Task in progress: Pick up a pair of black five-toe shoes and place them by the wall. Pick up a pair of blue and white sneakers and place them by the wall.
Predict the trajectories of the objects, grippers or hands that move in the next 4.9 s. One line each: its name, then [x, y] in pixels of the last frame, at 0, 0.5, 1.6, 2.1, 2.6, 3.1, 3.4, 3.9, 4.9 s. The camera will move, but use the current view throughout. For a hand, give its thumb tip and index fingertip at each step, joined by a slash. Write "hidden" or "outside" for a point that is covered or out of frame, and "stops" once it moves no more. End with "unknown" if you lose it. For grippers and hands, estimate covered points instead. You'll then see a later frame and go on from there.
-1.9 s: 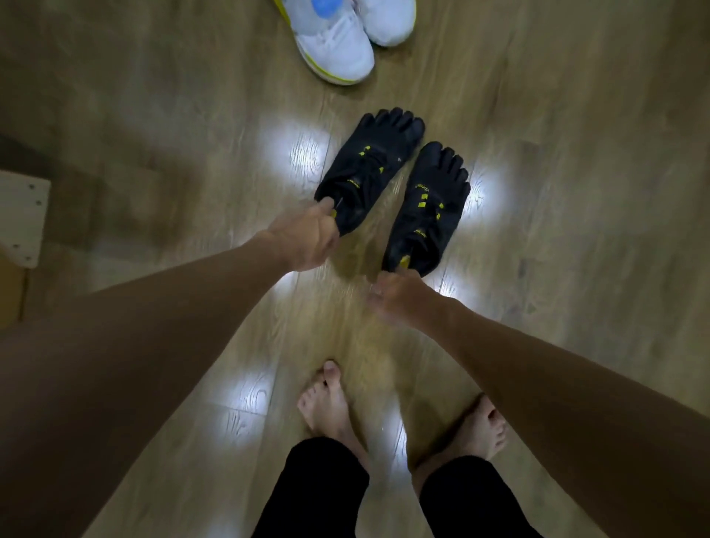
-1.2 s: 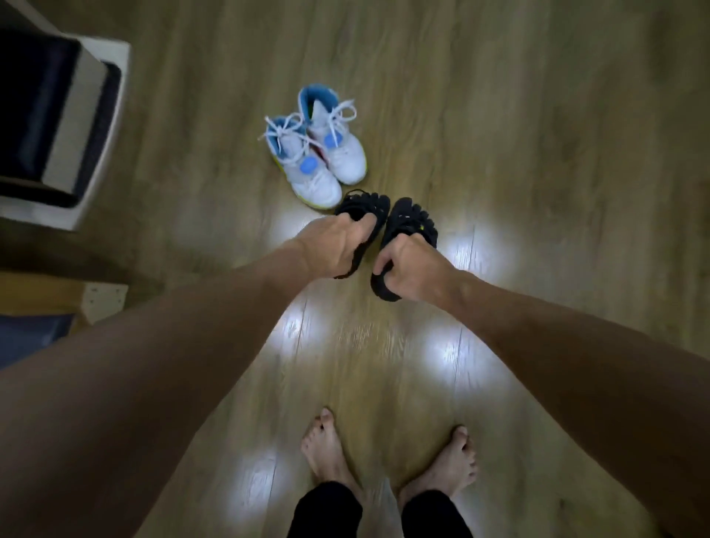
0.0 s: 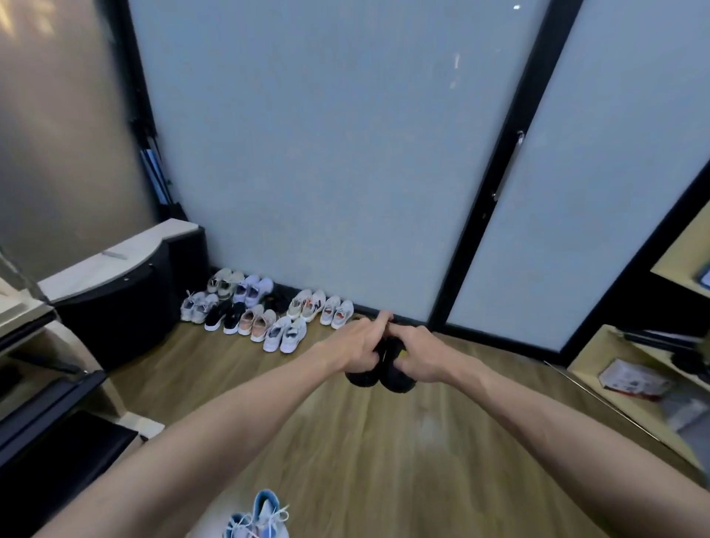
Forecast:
black five-toe shoe: [364, 361] [373, 288] [383, 238] [380, 231] [374, 245] [362, 285] [359, 302] [358, 311] [359, 294]
black five-toe shoe: [396, 364] [397, 282] [400, 228] [395, 223] [390, 242] [374, 282] [371, 300] [370, 307] [373, 276]
left hand: [370, 350]/[385, 323] [375, 287]/[387, 270] [385, 239]/[387, 235] [381, 234]/[383, 232] [368, 250]/[370, 251] [358, 290]/[359, 291] [354, 309]/[356, 309] [355, 322]/[355, 322] [349, 174]/[352, 175]
right hand: [403, 358]/[380, 341] [397, 295]/[379, 283] [398, 242]/[388, 237] [393, 237]/[384, 233] [388, 256]/[386, 253] [375, 293]/[373, 293] [367, 312]/[367, 311] [365, 321]/[365, 317] [358, 169]/[353, 170]

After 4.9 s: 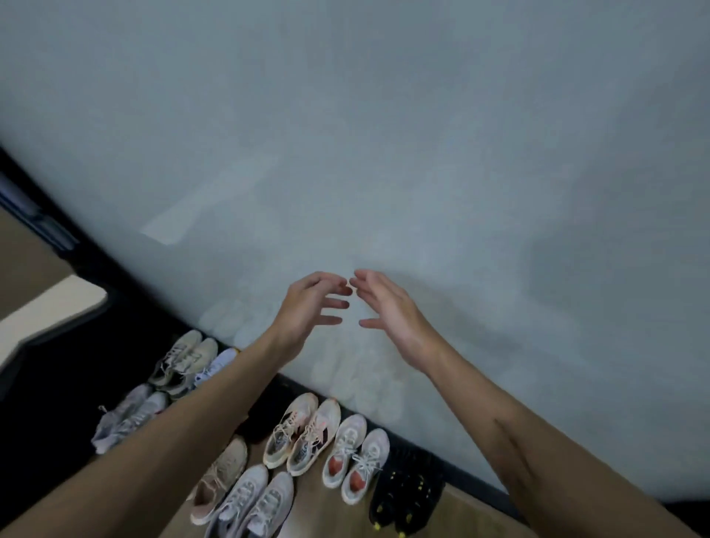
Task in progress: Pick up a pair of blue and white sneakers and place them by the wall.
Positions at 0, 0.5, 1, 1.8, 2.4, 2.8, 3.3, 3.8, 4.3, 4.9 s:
left hand: [339, 283]/[349, 286] [176, 313]/[213, 303] unknown
right hand: [369, 272]/[353, 270] [217, 273]/[173, 307] unknown

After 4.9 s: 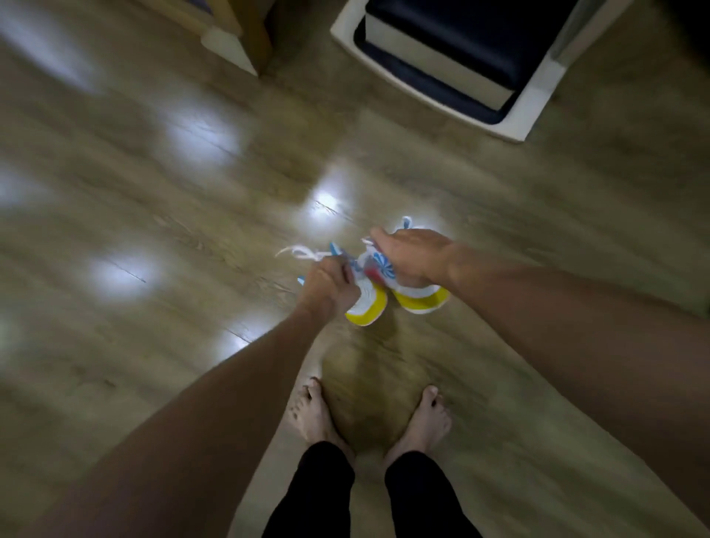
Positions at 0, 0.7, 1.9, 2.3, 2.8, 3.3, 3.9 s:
blue and white sneaker: [353, 288] hidden hidden hidden outside outside [684, 444]
blue and white sneaker: [410, 272] hidden hidden hidden outside outside [685, 503]

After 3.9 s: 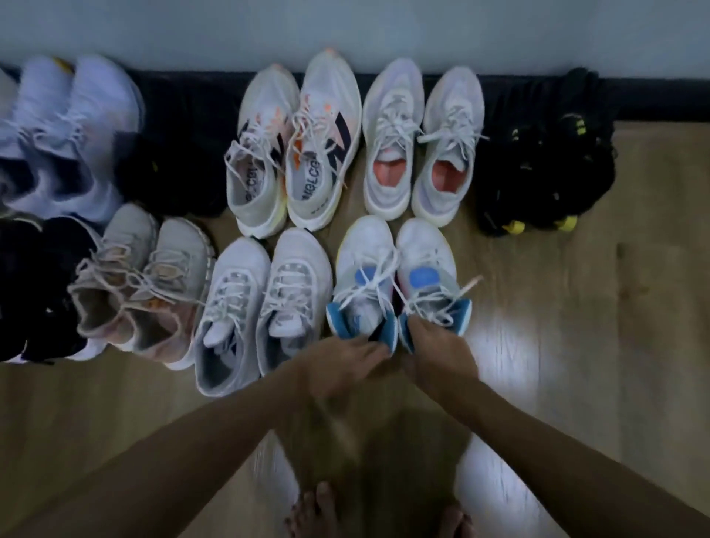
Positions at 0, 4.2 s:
blue and white sneaker: [364, 286] [347, 260]
blue and white sneaker: [430, 288] [376, 263]
left hand: [368, 367]/[382, 347] [32, 350]/outside
right hand: [403, 342]/[404, 332] [114, 323]/[57, 306]

